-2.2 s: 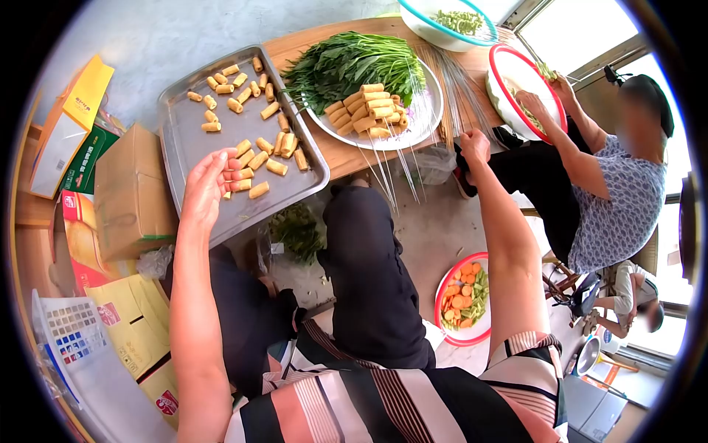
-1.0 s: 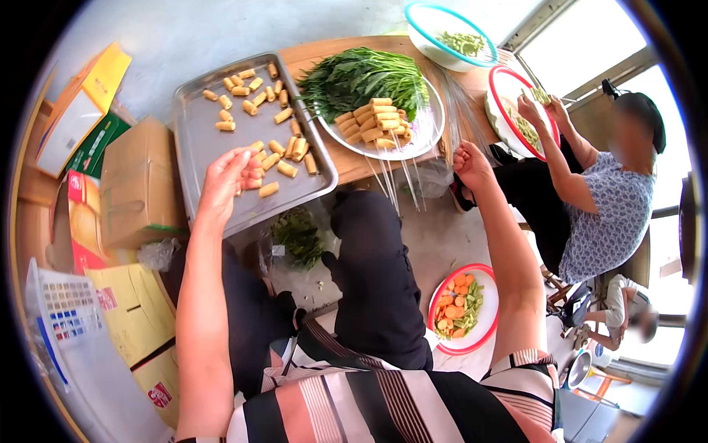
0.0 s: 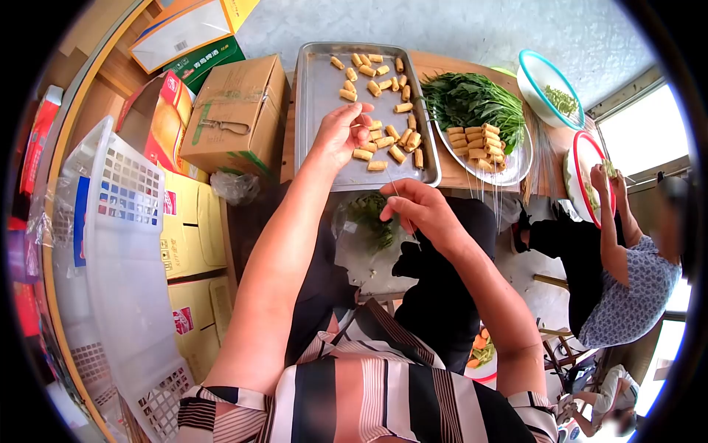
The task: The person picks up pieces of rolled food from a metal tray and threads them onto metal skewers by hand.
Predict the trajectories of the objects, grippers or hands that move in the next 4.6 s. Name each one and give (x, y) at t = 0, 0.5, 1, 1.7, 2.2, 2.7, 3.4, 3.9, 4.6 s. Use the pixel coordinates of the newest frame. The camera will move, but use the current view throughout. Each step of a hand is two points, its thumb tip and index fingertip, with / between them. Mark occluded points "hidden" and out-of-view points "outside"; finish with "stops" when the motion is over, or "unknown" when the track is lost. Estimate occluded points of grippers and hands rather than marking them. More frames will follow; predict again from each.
thin metal skewer: (402, 207) (427, 106) (430, 109) (375, 138) (372, 140) (371, 140) (371, 140) (396, 136) (404, 139)
golden food roll: (377, 166) (377, 166) (381, 169) (342, 99) (335, 97) (333, 96) (342, 99) (386, 113) (393, 117)
left hand: (358, 104)/(370, 110) (373, 120)/(377, 122) (377, 171)/(377, 166) (333, 96)/(343, 102) (326, 95)/(332, 96) (323, 94)/(326, 95) (335, 97)/(336, 100) (358, 106)/(362, 108) (351, 148)/(348, 144)
right hand: (394, 195)/(385, 199) (429, 135)/(417, 130) (435, 141)/(420, 139) (393, 160)/(377, 157) (393, 164)/(377, 160) unknown

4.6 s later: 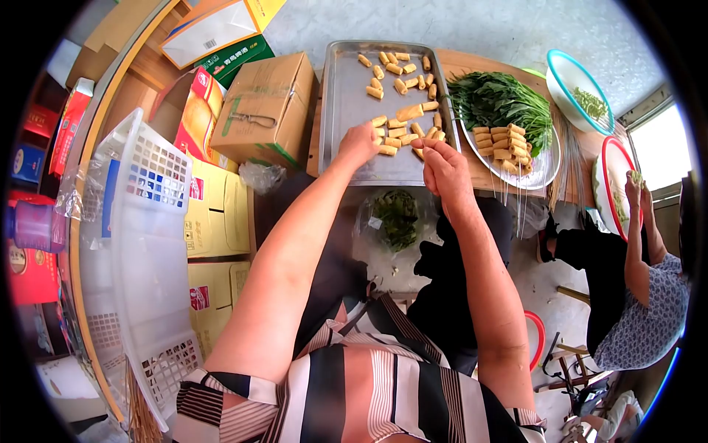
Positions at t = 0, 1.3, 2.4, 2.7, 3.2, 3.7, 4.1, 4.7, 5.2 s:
thin metal skewer: (420, 135) (393, 142) hidden hidden (406, 135) (420, 134) (406, 135) (400, 139) (396, 142)
golden food roll: (409, 113) (383, 126) hidden hidden (396, 117) (413, 113) (398, 119) (392, 123) (386, 128)
golden food roll: (374, 142) (358, 96) (362, 101) (366, 100) (391, 108) (409, 105) (392, 110) (384, 114) (378, 118)
golden food roll: (387, 150) (387, 150) (387, 150) (387, 150) (387, 150) (387, 148) (371, 104) (362, 98) (361, 97)
left hand: (374, 144)/(372, 140) (346, 96)/(354, 100) (351, 96)/(354, 103) (356, 98)/(360, 103) (380, 106)/(386, 112) (386, 157)/(391, 156) (367, 103)/(370, 103) (355, 99)/(360, 101) (355, 96)/(356, 97)
right hand: (426, 148)/(415, 146) (410, 159)/(396, 159) unknown

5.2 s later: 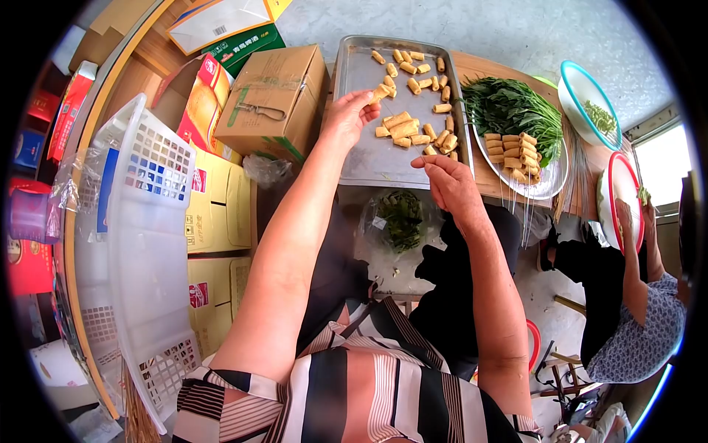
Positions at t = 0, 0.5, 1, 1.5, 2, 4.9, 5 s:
thin metal skewer: (413, 145) (413, 145) (416, 145) (437, 136) (441, 138) (411, 146) (411, 146)
golden food roll: (404, 130) (405, 129) (408, 127) (431, 117) (435, 117) (403, 129) (402, 129)
golden food roll: (397, 120) (399, 119) (403, 117) (428, 108) (433, 108) (395, 120) (394, 120)
golden food roll: (377, 95) (381, 96) (391, 98) (424, 99) (429, 99) (388, 112) (388, 112)
golden food roll: (383, 132) (383, 132) (383, 132) (389, 130) hidden (380, 99) (380, 99)
left hand: (370, 94)/(371, 95) (373, 93)/(372, 93) (384, 96)/(382, 96) (392, 116)/(394, 118) (386, 133)/(387, 127) (370, 93)/(371, 103) (371, 93)/(370, 104)
right hand: (429, 165)/(415, 167) (430, 167)/(416, 168) (431, 165)/(417, 166) (445, 152)/(432, 150) (451, 156)/(437, 155) (427, 165)/(414, 166) (428, 166)/(414, 168)

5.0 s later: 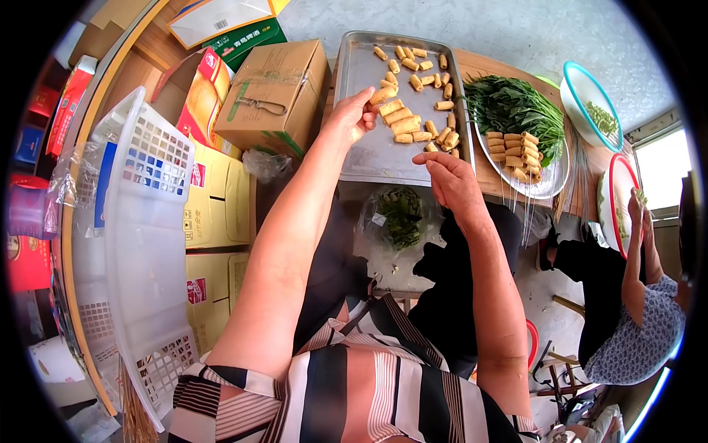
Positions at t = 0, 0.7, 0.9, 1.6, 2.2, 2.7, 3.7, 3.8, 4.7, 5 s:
thin metal skewer: (414, 143) (411, 135) (405, 135) (406, 134) (406, 133) (483, 120) (529, 185) stops
golden food roll: (405, 125) (403, 118) (397, 118) (399, 117) (400, 116) (480, 99) (531, 160) stops
golden food roll: (397, 116) (397, 108) (393, 108) (395, 106) (397, 105) (479, 87) (531, 152) stops
golden food roll: (391, 107) (391, 99) (390, 98) (392, 96) (390, 96) (476, 76) (531, 145) stops
golden food roll: (383, 95) (387, 90) (386, 88) (388, 89) (384, 89) (472, 66) (531, 138) stops
left hand: (373, 89)/(373, 99) (378, 82)/(386, 98) (377, 85)/(383, 95) (380, 84)/(384, 94) (395, 89)/(387, 90) (383, 87)/(387, 94) (399, 96)/(406, 104) (399, 98)/(406, 106) (428, 106)/(433, 116) (432, 108)/(435, 119)
right hand: (430, 163)/(417, 164) (422, 158)/(411, 157) (416, 159)/(406, 158) (415, 152)/(404, 153) (414, 153)/(403, 153) (490, 143)/(479, 140) (542, 197)/(541, 197) (549, 206)/(549, 205) (560, 212)/(558, 216) (559, 212)/(557, 216)

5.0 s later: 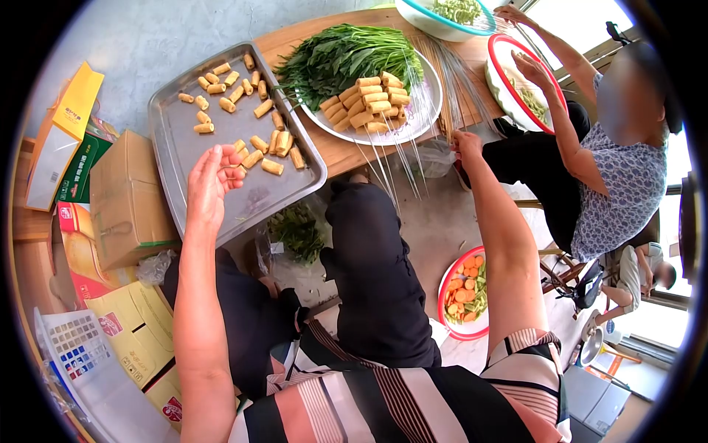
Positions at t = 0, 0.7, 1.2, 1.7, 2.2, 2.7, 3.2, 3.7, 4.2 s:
thin metal skewer: (451, 111) (455, 112) (407, 131) (221, 274) (246, 151) (273, 84) (285, 102) (275, 114) (282, 99)
right hand: (452, 131)/(452, 137) (456, 132)/(458, 137) (427, 142)/(423, 159) (227, 289)/(233, 293) (249, 155)/(237, 164) (287, 114)/(268, 128) (299, 122)/(279, 130) (288, 127)/(268, 135) (294, 115)/(274, 125)

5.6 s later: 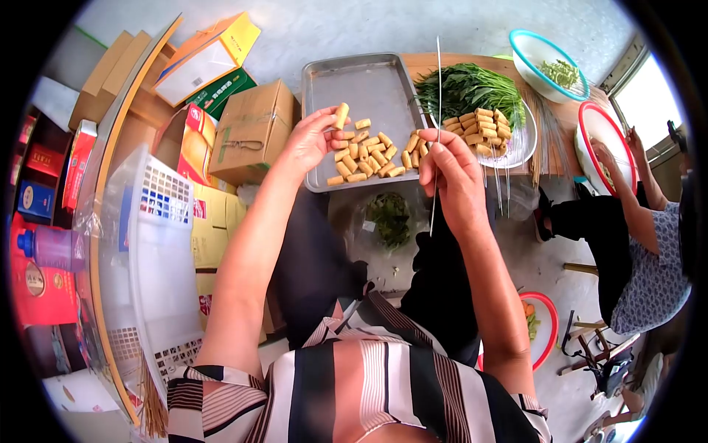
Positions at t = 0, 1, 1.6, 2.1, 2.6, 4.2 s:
thin metal skewer: (438, 133) (355, 160) (356, 164) (358, 164) (363, 160) (393, 160)
golden food roll: (341, 115) (329, 112) (331, 118) (333, 120) (343, 122) (381, 141)
left hand: (337, 116)/(343, 110) (320, 111)/(335, 112) (319, 113)/(336, 116) (322, 114)/(337, 122) (333, 114)/(348, 125) (344, 165)/(342, 163)
right hand: (439, 142)/(423, 137) (376, 176)/(362, 172) (380, 182)/(366, 180) (380, 183)/(367, 180) (380, 179)/(367, 178) (397, 164)/(385, 164)

